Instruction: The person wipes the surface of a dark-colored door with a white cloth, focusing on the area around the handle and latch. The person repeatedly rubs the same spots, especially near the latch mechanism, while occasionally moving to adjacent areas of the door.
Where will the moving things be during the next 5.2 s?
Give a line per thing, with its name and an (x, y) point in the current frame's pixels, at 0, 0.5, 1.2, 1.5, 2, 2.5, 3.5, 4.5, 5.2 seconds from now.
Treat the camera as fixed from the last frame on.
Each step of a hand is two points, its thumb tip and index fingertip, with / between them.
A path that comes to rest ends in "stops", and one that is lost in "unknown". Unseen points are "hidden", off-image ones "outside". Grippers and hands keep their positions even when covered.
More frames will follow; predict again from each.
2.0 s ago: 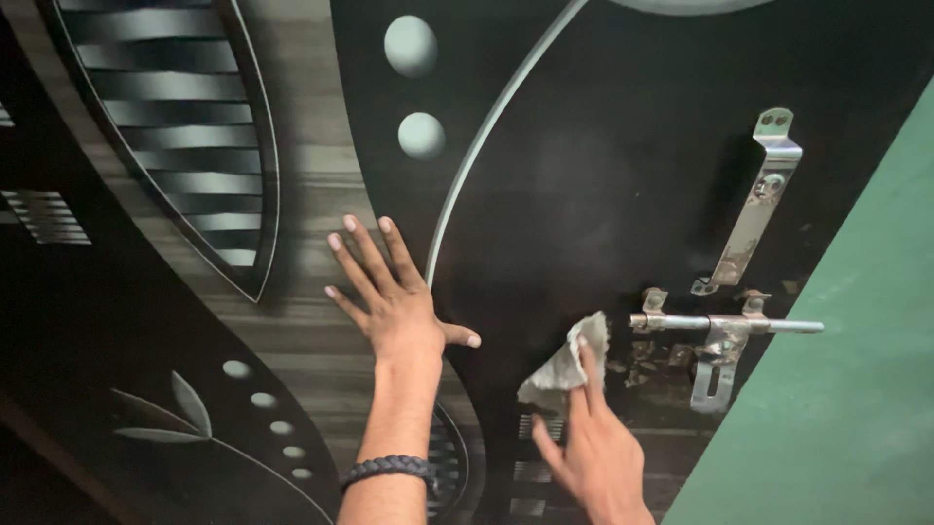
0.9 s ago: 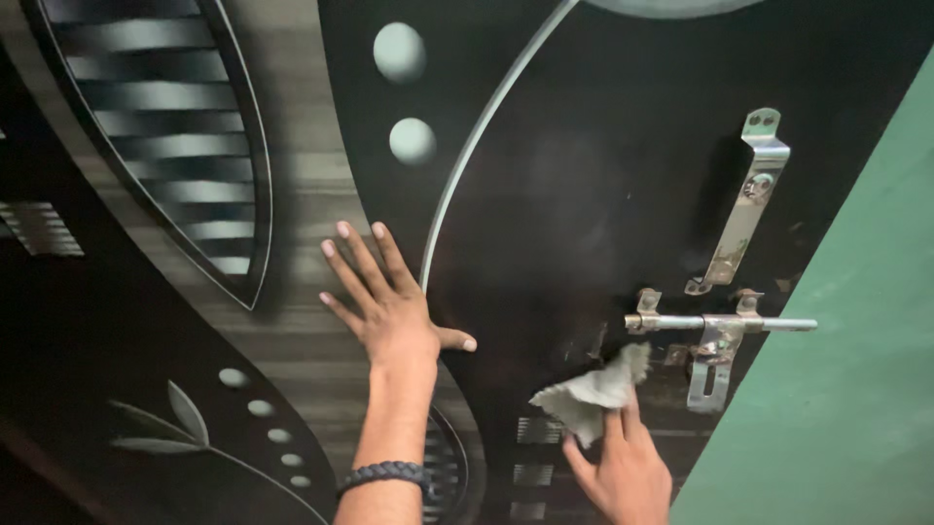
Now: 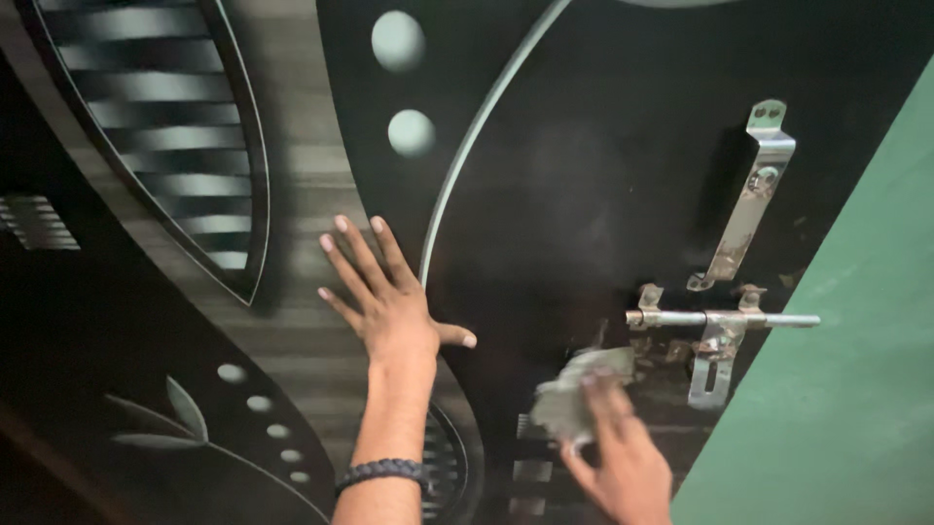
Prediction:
white cloth: (579, 391) (610, 383) (597, 375) (587, 375) (593, 387) (569, 386) (590, 359) (603, 384) (624, 395)
right hand: (563, 438)/(594, 379) (565, 430)/(612, 375) (560, 424)/(590, 376) (553, 429)/(586, 375) (557, 444)/(596, 401) (550, 449)/(575, 394) (543, 418)/(570, 358) (573, 444)/(606, 399) (577, 452)/(624, 407)

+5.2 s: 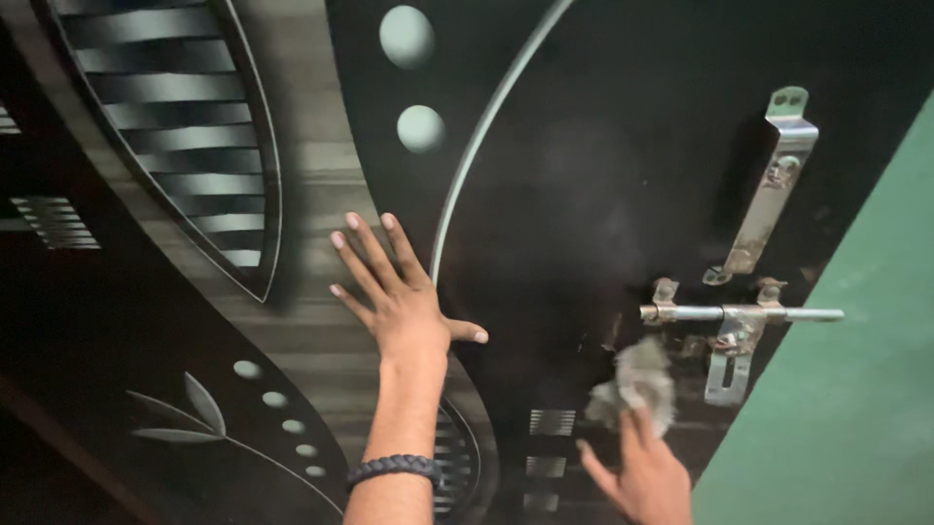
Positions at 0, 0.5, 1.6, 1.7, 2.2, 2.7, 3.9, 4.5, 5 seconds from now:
white cloth: (635, 388) (681, 423) (620, 389) (645, 395) (654, 391) (620, 397) (490, 292) (487, 317) (590, 391)
metal sliding latch bolt with hasp: (741, 324) (741, 324) (741, 324) (741, 324) (741, 324) (741, 324) (732, 321) (688, 319) (692, 322)
left hand: (487, 335)/(377, 217) (490, 335)/(381, 217) (485, 337)/(374, 219) (484, 335)/(370, 216) (617, 427)/(586, 404) (590, 384)/(589, 381) (522, 322)/(458, 274) (529, 351)/(477, 297) (626, 442)/(600, 373)
right hand: (588, 445)/(635, 400) (619, 443)/(669, 417) (657, 450)/(613, 393) (670, 462)/(632, 405) (669, 467)/(643, 389) (664, 452)/(658, 378) (727, 388)/(702, 371) (694, 393)/(683, 394) (698, 391)/(670, 372)

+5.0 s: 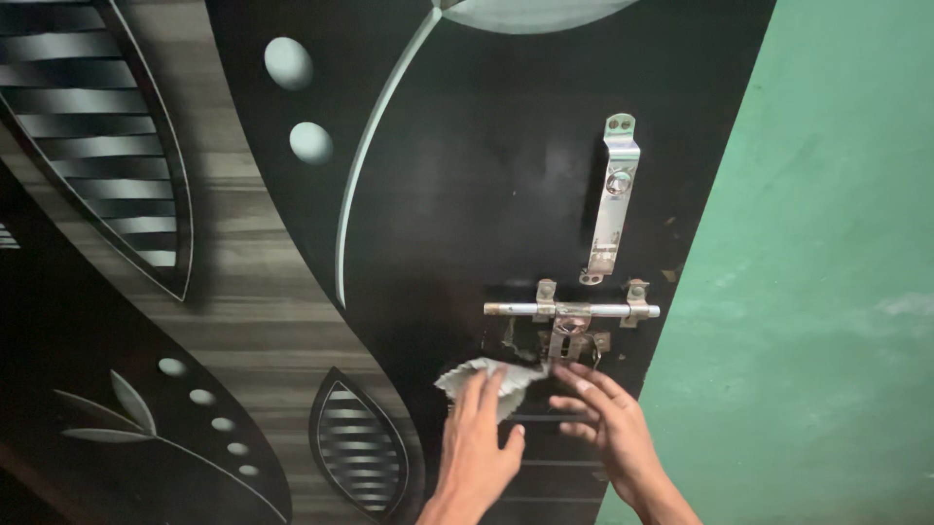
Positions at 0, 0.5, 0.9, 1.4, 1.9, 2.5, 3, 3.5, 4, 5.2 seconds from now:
white cloth: (489, 384) (541, 435) (504, 463) (514, 443) (475, 428) (281, 420) (457, 370) (448, 336) (396, 251) (465, 229)
left hand: (519, 430)/(498, 367) (553, 479)/(550, 453) (476, 462)/(466, 433) (492, 456)/(444, 407) (490, 436)/(470, 409) (286, 405)/(283, 409) (515, 407)/(472, 347) (461, 375)/(468, 337) (410, 285)/(403, 243) (470, 275)/(484, 226)
right hand: (584, 383)/(568, 367) (543, 470)/(529, 398) (547, 453)/(525, 432) (525, 429)/(514, 429) (513, 469)/(481, 447) (531, 450)/(522, 420) (543, 447)/(540, 419) stops

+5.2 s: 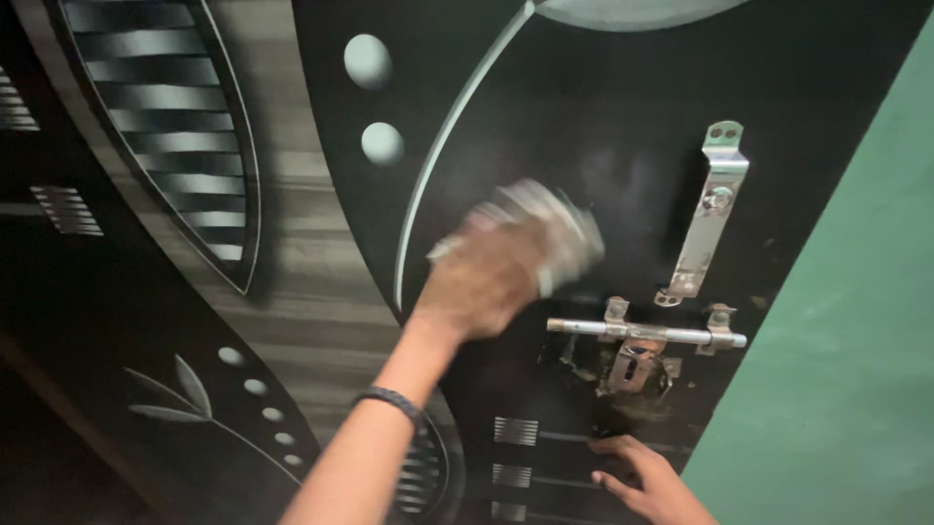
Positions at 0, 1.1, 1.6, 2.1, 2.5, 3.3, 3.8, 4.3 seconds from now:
white cloth: (533, 236) (678, 37) (821, 23) (468, 291) (555, 373) (558, 394) hidden hidden
left hand: (534, 286)/(555, 234) (661, 101)/(712, 19) (772, 58)/outside (488, 318)/(482, 273) (551, 423)/(560, 377) (495, 357)/(498, 308) (369, 248)/(228, 147) (380, 241)/(265, 150)
right hand: (598, 477)/(594, 445) (602, 488)/(599, 461) (604, 500)/(596, 470) (585, 482)/(573, 441) (559, 474)/(556, 420) (563, 466)/(557, 413) (574, 460)/(557, 425) (570, 493)/(540, 459)

